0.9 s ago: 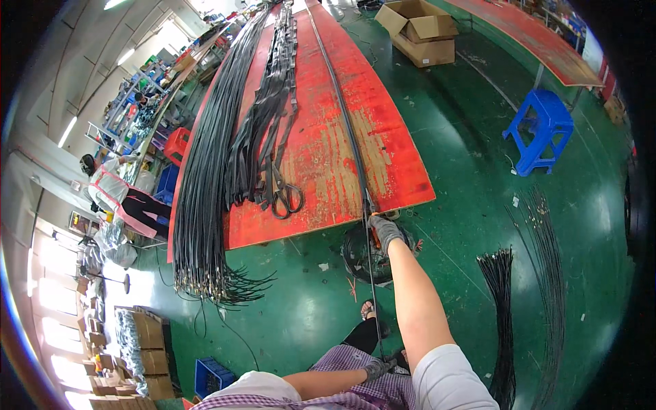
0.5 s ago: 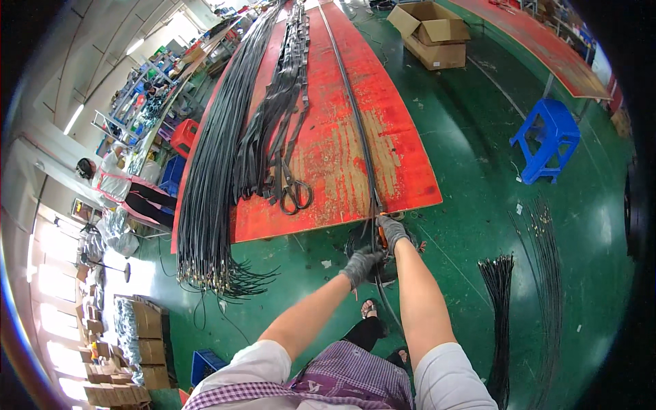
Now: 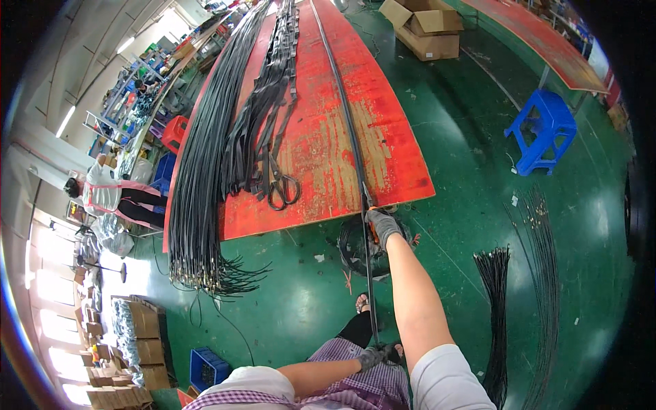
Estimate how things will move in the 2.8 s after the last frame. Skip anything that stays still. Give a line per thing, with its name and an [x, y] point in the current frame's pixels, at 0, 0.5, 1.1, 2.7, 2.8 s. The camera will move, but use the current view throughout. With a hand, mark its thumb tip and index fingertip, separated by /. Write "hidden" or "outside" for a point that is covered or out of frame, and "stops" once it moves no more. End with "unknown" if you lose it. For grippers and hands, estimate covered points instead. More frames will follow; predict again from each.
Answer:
thin black cable: [369, 277] [368, 280] [365, 268] [369, 258] [369, 259]
left hand: [391, 346]/[391, 350] [375, 291]/[380, 293] [369, 318]/[369, 317] [374, 287]/[376, 286] [375, 286]/[377, 285]

